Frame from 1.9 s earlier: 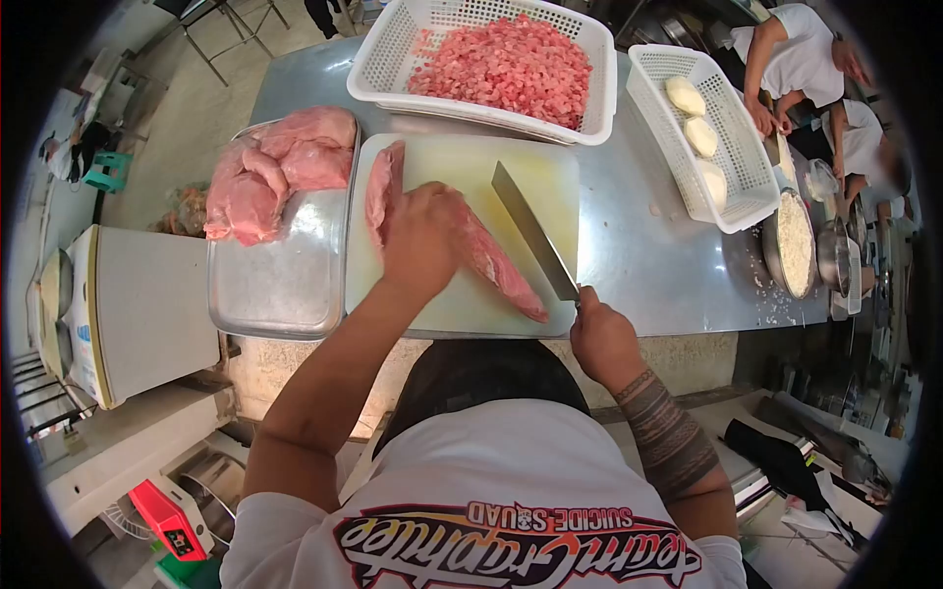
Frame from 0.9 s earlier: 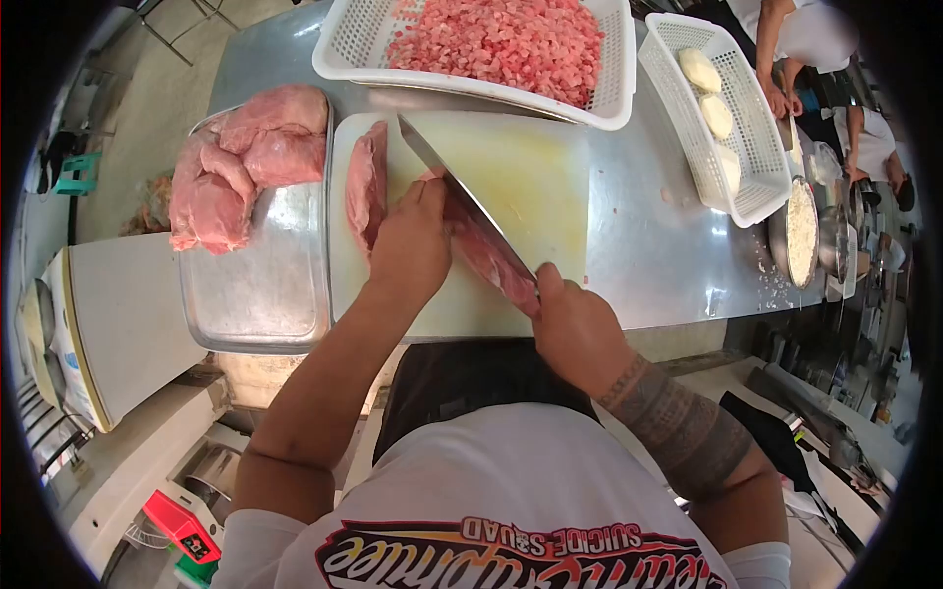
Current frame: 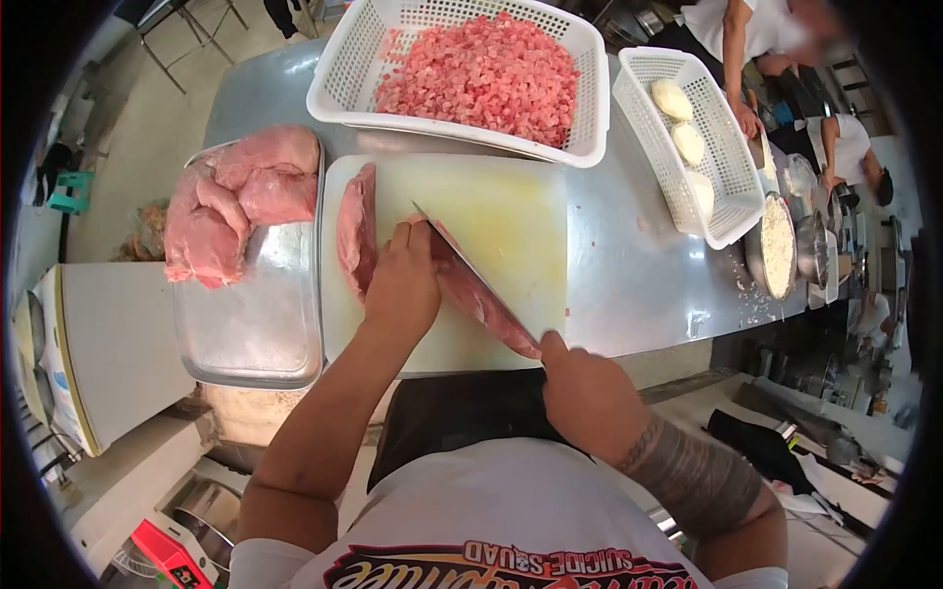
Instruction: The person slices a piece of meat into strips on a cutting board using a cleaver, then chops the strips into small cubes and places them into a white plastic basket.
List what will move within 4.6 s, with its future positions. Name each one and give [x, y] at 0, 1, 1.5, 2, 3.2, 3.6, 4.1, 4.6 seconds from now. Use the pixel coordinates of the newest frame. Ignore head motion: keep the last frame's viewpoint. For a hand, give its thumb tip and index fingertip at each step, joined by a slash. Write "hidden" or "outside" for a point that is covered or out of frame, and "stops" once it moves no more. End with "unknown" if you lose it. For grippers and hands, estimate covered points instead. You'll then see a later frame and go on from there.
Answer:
steel cleaver: [477, 275] [488, 291] [497, 305] [509, 296] [467, 262] [434, 240] [443, 242] [469, 277]
right hand: [549, 371]/[551, 356] [556, 392]/[559, 366] [578, 408]/[573, 388] [570, 376]/[574, 361] [543, 367]/[544, 343] [506, 334]/[504, 314] [512, 335]/[511, 321] [539, 368]/[536, 348]

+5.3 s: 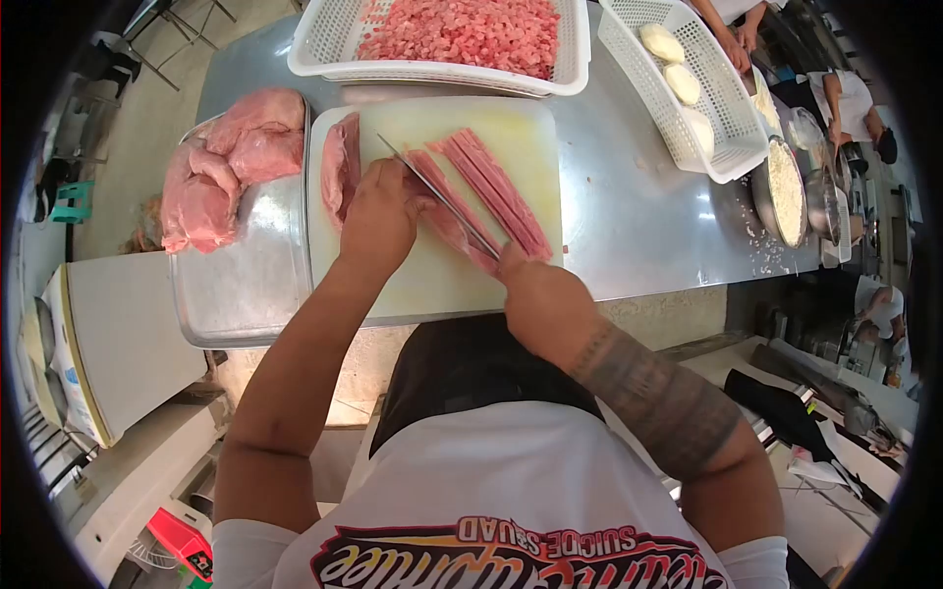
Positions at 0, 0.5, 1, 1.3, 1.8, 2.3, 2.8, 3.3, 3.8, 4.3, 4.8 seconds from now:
steel cleaver: [443, 200] [470, 231] [449, 208] [461, 215] [509, 181] [458, 214] [421, 181] [441, 200] [408, 164] [411, 178] [432, 202]
right hand: [526, 288]/[522, 273] [543, 320]/[541, 303] [514, 284]/[516, 275] [526, 298]/[527, 287] [563, 297]/[571, 276] [544, 320]/[547, 304] [497, 269]/[494, 254] [526, 307]/[520, 282] [481, 254]/[479, 243] [479, 255]/[478, 245] [505, 287]/[504, 276]

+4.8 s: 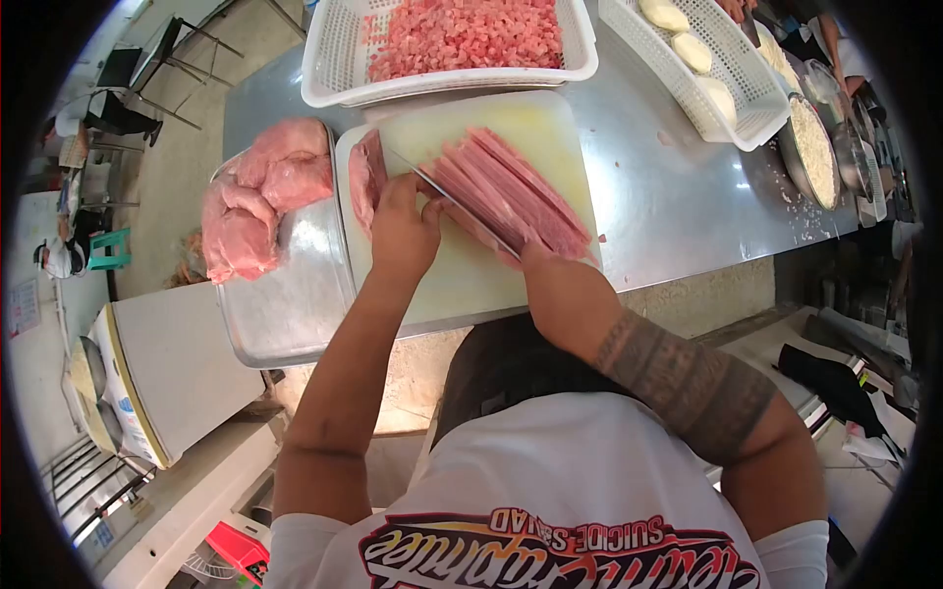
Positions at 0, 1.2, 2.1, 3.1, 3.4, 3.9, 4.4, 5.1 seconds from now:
steel cleaver: [461, 208] [599, 142] [531, 164] [556, 172] [583, 159] [513, 197] [477, 217] [418, 178]
left hand: [443, 201]/[423, 186] [429, 201]/[402, 200] [453, 234]/[452, 247] [439, 234]/[417, 244] [438, 225]/[419, 221] [436, 198]/[416, 181] [437, 200]/[425, 187] [435, 203]/[426, 192]
right hand: [544, 283]/[541, 272] [642, 240]/[646, 232] [590, 268]/[595, 256] [607, 281]/[613, 273] [633, 266]/[639, 254] [590, 295]/[592, 269] [559, 309]/[560, 286] [487, 248]/[487, 228]

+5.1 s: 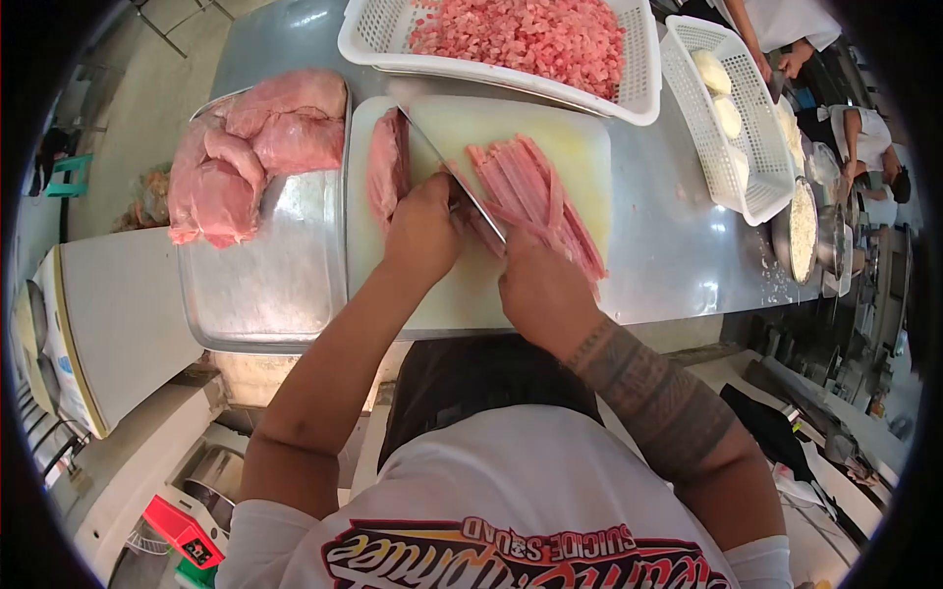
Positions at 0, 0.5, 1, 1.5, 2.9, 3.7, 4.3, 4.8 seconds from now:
steel cleaver: [457, 180] [497, 224] [498, 230] [575, 206] [500, 230] [483, 231] [616, 196] [672, 208]
long piece of raw meat: [528, 205] [528, 205] [528, 205] [528, 205] [528, 205] [528, 205] [531, 217] [549, 227]
left hand: [463, 209]/[456, 195] [468, 207]/[459, 191] [458, 206]/[453, 190] [474, 204]/[439, 187] [470, 223]/[466, 212] [463, 223]/[450, 213] [486, 217]/[471, 193] [593, 236]/[579, 192]
right hand: [517, 274]/[520, 253] [561, 333]/[559, 317] [550, 324]/[550, 307] [594, 317]/[603, 300] [553, 339]/[562, 322] [532, 319]/[538, 300] [644, 325]/[653, 311] [657, 305]/[668, 304]

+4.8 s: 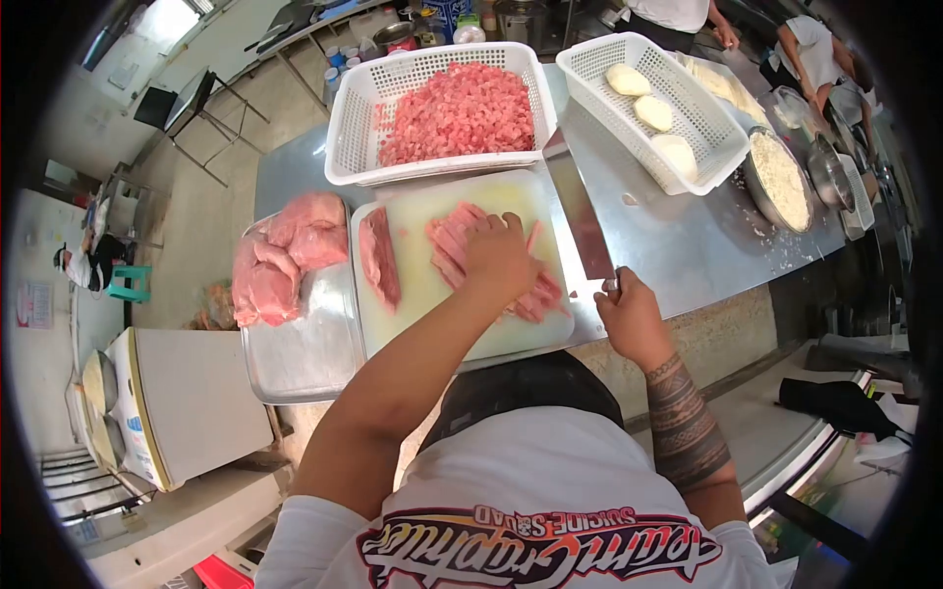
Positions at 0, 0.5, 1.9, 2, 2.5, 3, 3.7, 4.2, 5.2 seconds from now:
steel cleaver: [578, 209] [577, 251] [549, 227] [550, 226] [547, 232] [553, 234] [543, 232] [549, 241] [559, 241]
long piece of raw meat: [494, 264] [501, 267] [469, 289] [472, 288] [463, 297] [467, 291] [471, 276] [469, 278] [470, 286]
left hand: [531, 259]/[506, 229] [491, 254]/[512, 237] [496, 318]/[454, 274] [498, 318]/[457, 273] [451, 321]/[416, 289] [431, 288]/[413, 287] [514, 293]/[493, 235] [508, 300]/[469, 242] [482, 331]/[443, 265]
right hand: [599, 296]/[612, 292] [595, 330]/[607, 328] [586, 290]/[601, 284] [588, 290]/[602, 283] [594, 295]/[605, 284] [600, 295]/[608, 285] [588, 294]/[599, 285] [603, 303]/[610, 290] [613, 300]/[621, 291]

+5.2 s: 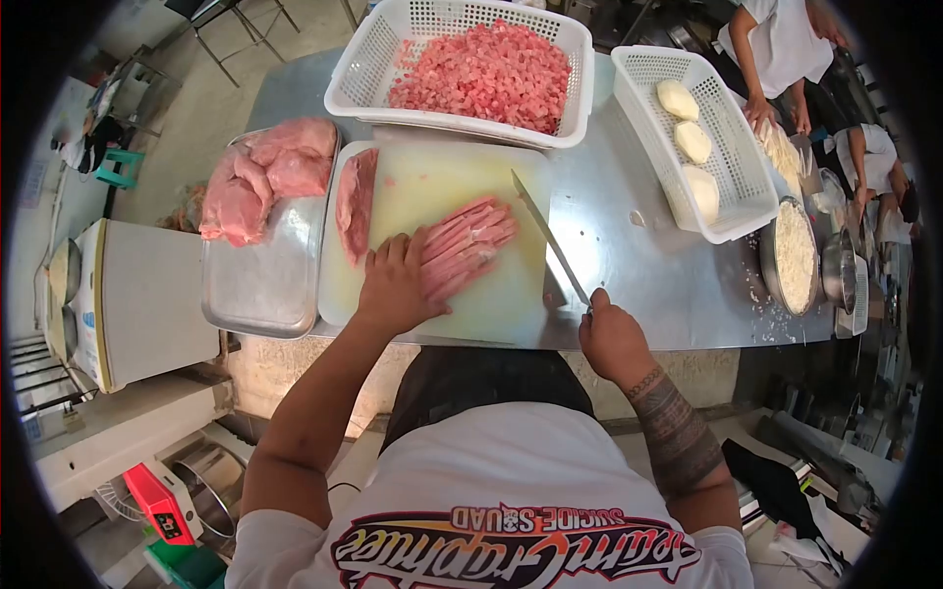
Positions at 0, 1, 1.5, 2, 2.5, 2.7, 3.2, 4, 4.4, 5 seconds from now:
steel cleaver: [551, 240] [520, 240] [519, 236] [519, 231] [519, 220] [513, 227] [498, 201] [467, 185] [494, 224] [484, 221]
long piece of raw meat: [442, 258] [443, 255] [427, 251] stops
left hand: [442, 309]/[419, 229] [434, 302]/[414, 235] [485, 261]/[448, 204] [480, 229]/[450, 190] [475, 226]/[471, 207] [476, 229]/[472, 207] [477, 226]/[471, 209] [475, 227]/[467, 207] [467, 237]/[461, 210] [468, 236]/[460, 212]
right hand: [587, 319]/[599, 313] [549, 326]/[561, 317] [553, 310]/[564, 289] [548, 305]/[554, 286] [556, 295]/[557, 265] [563, 320]/[552, 249] [546, 285]/[526, 212] [507, 259]/[492, 193] [544, 316]/[526, 239] [530, 304]/[513, 228]

